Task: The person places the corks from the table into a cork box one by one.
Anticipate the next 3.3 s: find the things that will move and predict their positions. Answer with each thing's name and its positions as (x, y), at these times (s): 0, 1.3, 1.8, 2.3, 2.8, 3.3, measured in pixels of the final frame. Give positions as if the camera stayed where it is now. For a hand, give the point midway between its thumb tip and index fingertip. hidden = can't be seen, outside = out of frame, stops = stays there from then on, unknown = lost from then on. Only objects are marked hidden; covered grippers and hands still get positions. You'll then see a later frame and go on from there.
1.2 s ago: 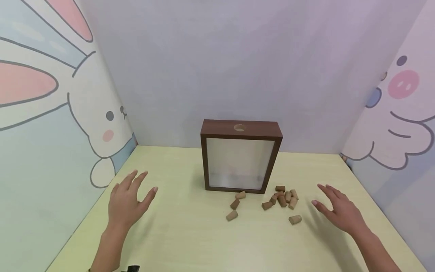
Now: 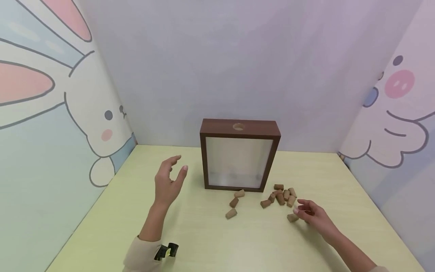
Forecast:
light tan cork: (292, 218) (292, 218) (293, 217) (292, 218) (287, 209) (287, 194)
left hand: (181, 163) (204, 122) stops
right hand: (299, 208) (295, 220) (295, 221) (295, 222) (287, 211) (288, 196)

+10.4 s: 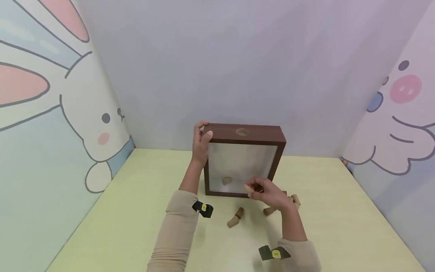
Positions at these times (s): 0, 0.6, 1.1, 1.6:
light tan cork: (249, 189) (257, 173) (263, 149) (260, 127)
right hand: (249, 192) (258, 175) (264, 152) (260, 129)

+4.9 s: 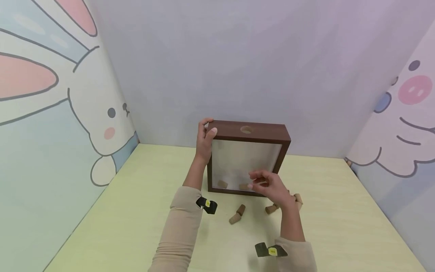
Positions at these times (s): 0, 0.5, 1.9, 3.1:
dark brown cork: (241, 209) (241, 209) (241, 205) (245, 173)
right hand: (251, 183) (246, 201) (244, 209) (248, 172)

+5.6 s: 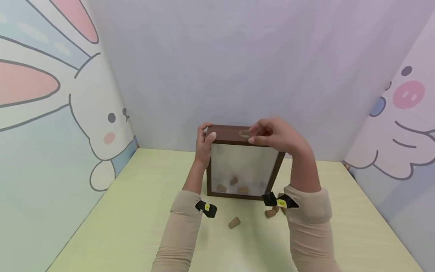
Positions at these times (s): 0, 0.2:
right hand: (251, 138) (252, 150)

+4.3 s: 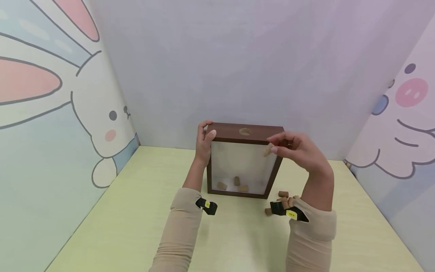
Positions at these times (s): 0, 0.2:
light tan cork: (268, 150) (267, 138)
right hand: (273, 146) (271, 134)

